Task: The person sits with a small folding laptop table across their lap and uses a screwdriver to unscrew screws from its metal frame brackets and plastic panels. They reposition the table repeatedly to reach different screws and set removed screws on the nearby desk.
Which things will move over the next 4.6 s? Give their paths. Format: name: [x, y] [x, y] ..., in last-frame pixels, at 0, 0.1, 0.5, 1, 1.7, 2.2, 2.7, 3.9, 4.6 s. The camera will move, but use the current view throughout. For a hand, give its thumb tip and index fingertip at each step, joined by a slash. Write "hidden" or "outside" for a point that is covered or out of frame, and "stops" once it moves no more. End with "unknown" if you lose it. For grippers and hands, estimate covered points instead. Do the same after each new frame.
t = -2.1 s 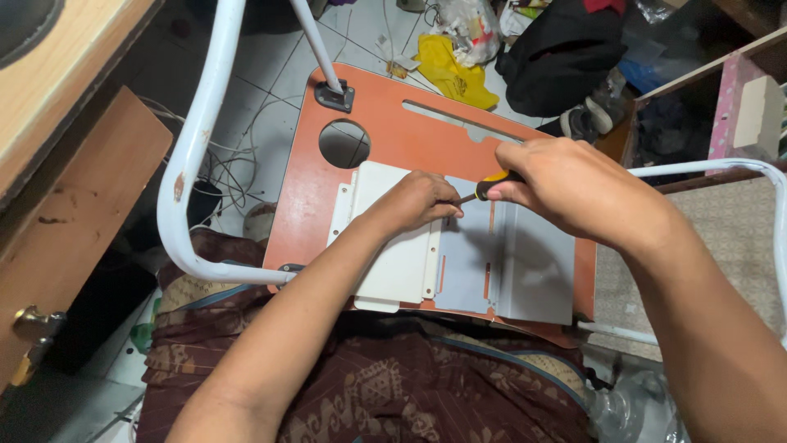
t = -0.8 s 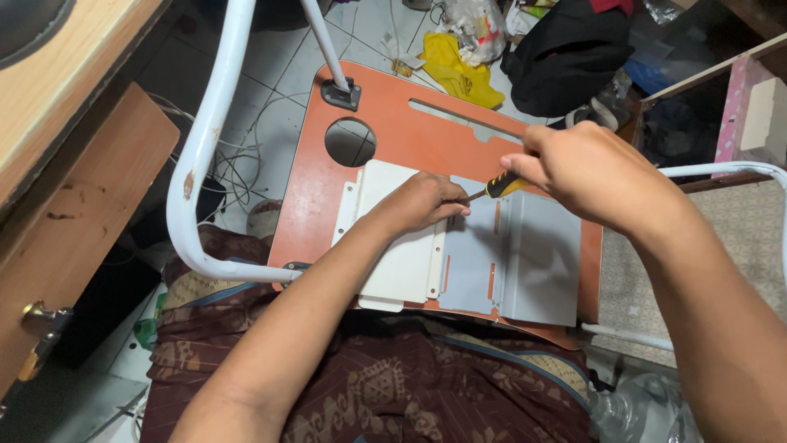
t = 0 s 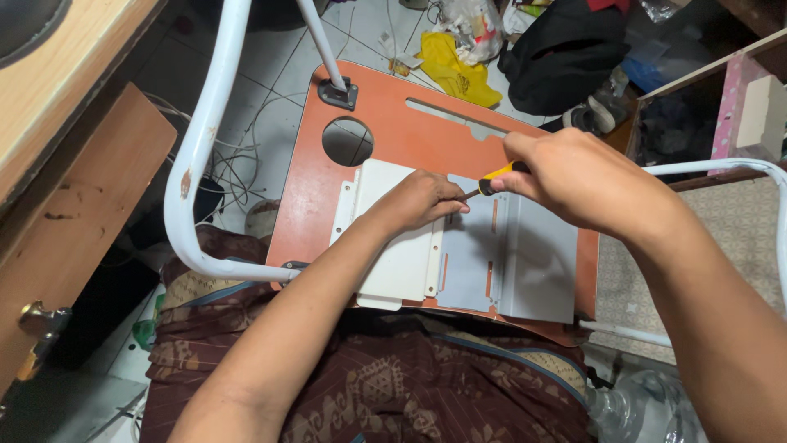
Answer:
yellow and black screwdriver: [494, 182] [496, 181] [501, 177] [493, 187] [494, 193] stops
left hand: [464, 211]/[461, 204] [465, 211]/[461, 204] [465, 209]/[462, 203] [466, 215]/[461, 209] [432, 141]/[451, 153] [432, 140]/[451, 151] [437, 142]/[453, 154] [441, 165]/[457, 155] [462, 216]/[470, 207]
right hand: [493, 186]/[521, 165] [505, 192]/[515, 166] [505, 189]/[533, 155] [487, 193]/[515, 179] [494, 219]/[500, 184] [509, 214]/[515, 187] [491, 199]/[520, 195] [491, 203]/[498, 210] [479, 209]/[491, 185]

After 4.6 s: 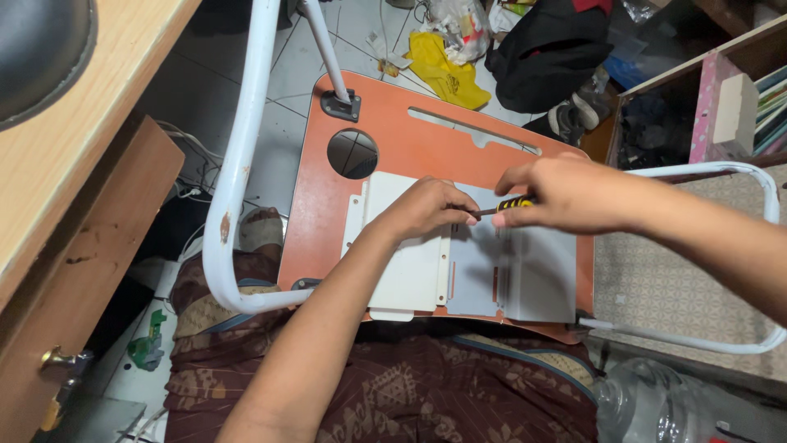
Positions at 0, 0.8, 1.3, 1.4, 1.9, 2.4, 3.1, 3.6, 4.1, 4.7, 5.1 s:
right hand: [495, 222]/[503, 196] [544, 221]/[503, 200] [510, 211]/[535, 225] [514, 217]/[534, 216] [511, 211]/[531, 206] [549, 217]/[514, 196] [538, 237]/[503, 204] [545, 207]/[508, 185] [520, 204]/[536, 190] [523, 233]/[510, 182] [520, 222]/[525, 200]

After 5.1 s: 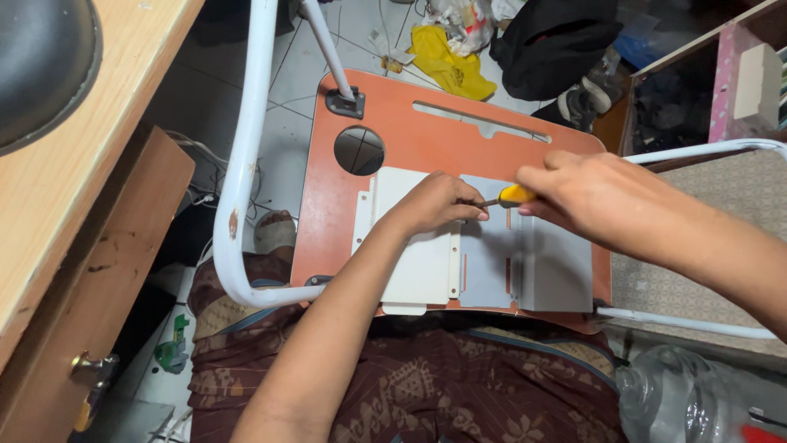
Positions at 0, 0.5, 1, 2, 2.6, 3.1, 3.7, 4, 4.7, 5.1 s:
yellow and black screwdriver: [513, 196] [521, 191] [527, 191] [531, 180] [497, 165] [540, 156] [549, 215] [515, 220] [505, 223] [487, 215]
left hand: [483, 219]/[484, 213] [484, 216]/[483, 210] [482, 216]/[480, 211] [480, 211]/[473, 198] [471, 216]/[472, 197] [455, 207]/[457, 200] [456, 207]/[448, 205] [455, 207]/[445, 202] [459, 234]/[454, 236] [338, 324]/[341, 303]
right hand: [529, 211]/[534, 189] [532, 192]/[567, 166] [523, 204]/[539, 164] [505, 202]/[505, 169] [476, 192]/[489, 179] [529, 193]/[542, 182] [543, 250]/[548, 237] [515, 255]/[517, 243] [506, 255]/[504, 245] [489, 248]/[490, 237]

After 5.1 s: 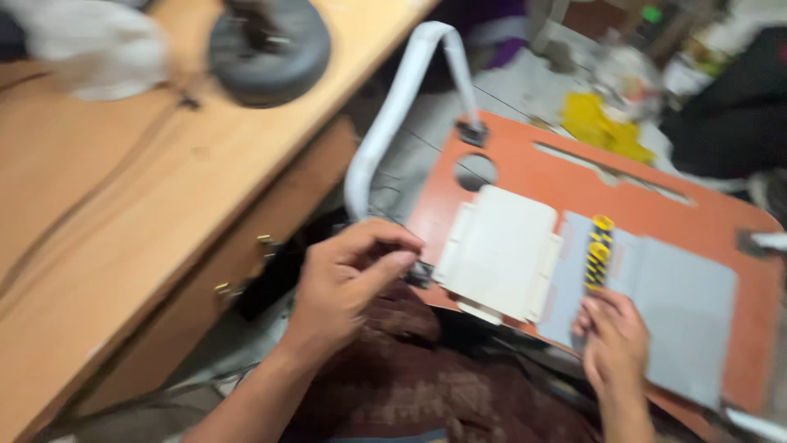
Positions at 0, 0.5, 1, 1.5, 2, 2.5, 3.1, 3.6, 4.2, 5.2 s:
orange folding laptop table: [575, 252] [575, 252] [575, 252] [575, 252] [575, 252] [575, 252] [575, 252] [556, 241] [543, 244] [528, 246]
yellow and black screwdriver: [596, 268] [591, 259] [650, 269] [558, 242] [487, 240] [477, 251] [447, 268] [443, 265] [446, 262] hidden
left hand: [404, 253]/[411, 243] [189, 149]/[185, 146] [189, 168]/[195, 170] [431, 287]/[435, 283] [375, 263]/[380, 255] [435, 295]/[439, 277] [445, 284]/[440, 277] [404, 248]/[400, 238] stops
right hand: [592, 304]/[596, 294] [587, 281]/[596, 277] [617, 311]/[635, 297] [533, 234]/[544, 231] [457, 235]/[474, 237] [448, 272]/[463, 262] [463, 223]/[459, 252] [461, 232]/[470, 269] [427, 265]/[468, 262] [458, 293]/[418, 275]

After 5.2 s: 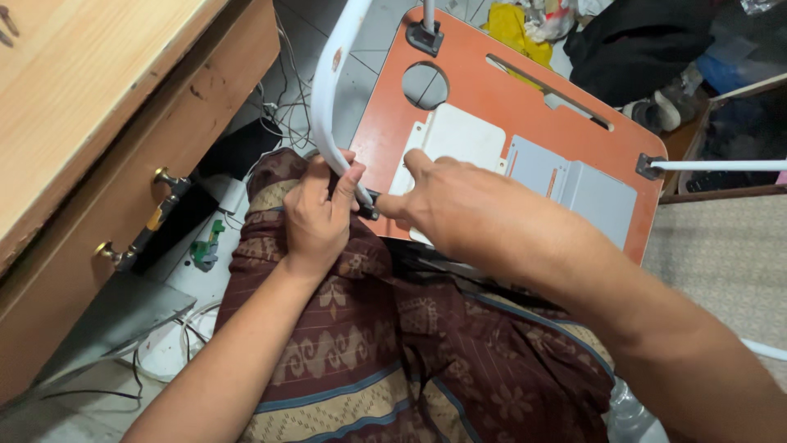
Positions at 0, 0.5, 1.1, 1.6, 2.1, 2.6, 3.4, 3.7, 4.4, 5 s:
yellow and black screwdriver: hidden hidden [443, 193] [417, 181] [431, 172] [425, 184] hidden hidden [426, 209] [434, 164]
left hand: [357, 169]/[350, 158] [378, 221]/[371, 202] [366, 173]/[364, 171] [365, 173]/[363, 172] [365, 173]/[363, 171] [364, 174]/[363, 172] [430, 205]/[454, 176] [427, 205]/[467, 160] [432, 195]/[463, 157] [385, 156]/[382, 148]
right hand: [435, 222]/[385, 204] [383, 189]/[400, 158] [413, 156]/[420, 195] [422, 153]/[416, 170] [417, 168]/[428, 185] [413, 169]/[412, 190] [424, 177]/[399, 169] [395, 204]/[393, 188] [401, 209]/[402, 199] [403, 198]/[411, 194]

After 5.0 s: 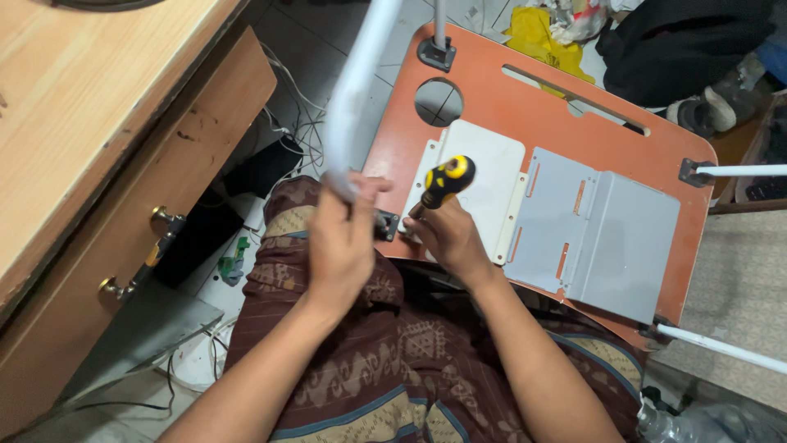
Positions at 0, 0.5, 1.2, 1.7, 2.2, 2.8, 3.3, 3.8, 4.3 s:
orange folding laptop table: [530, 182] [582, 176] stops
yellow and black screwdriver: [440, 186] [507, 176] [535, 192] [537, 188] hidden hidden hidden hidden hidden
left hand: [379, 185]/[378, 177] [433, 161]/[422, 150] [527, 207]/[568, 172] [533, 207]/[569, 167] [522, 204]/[573, 171] [543, 186]/[539, 155] [593, 183]/[562, 173] [607, 179]/[537, 199] [603, 184]/[540, 193]
right hand: [409, 221]/[417, 217] [465, 209]/[469, 206] [467, 221]/[464, 217] [465, 220]/[464, 219] [465, 219]/[466, 205] [464, 215]/[461, 208] [466, 198]/[478, 165] [462, 188]/[457, 182] [461, 178]/[462, 184]

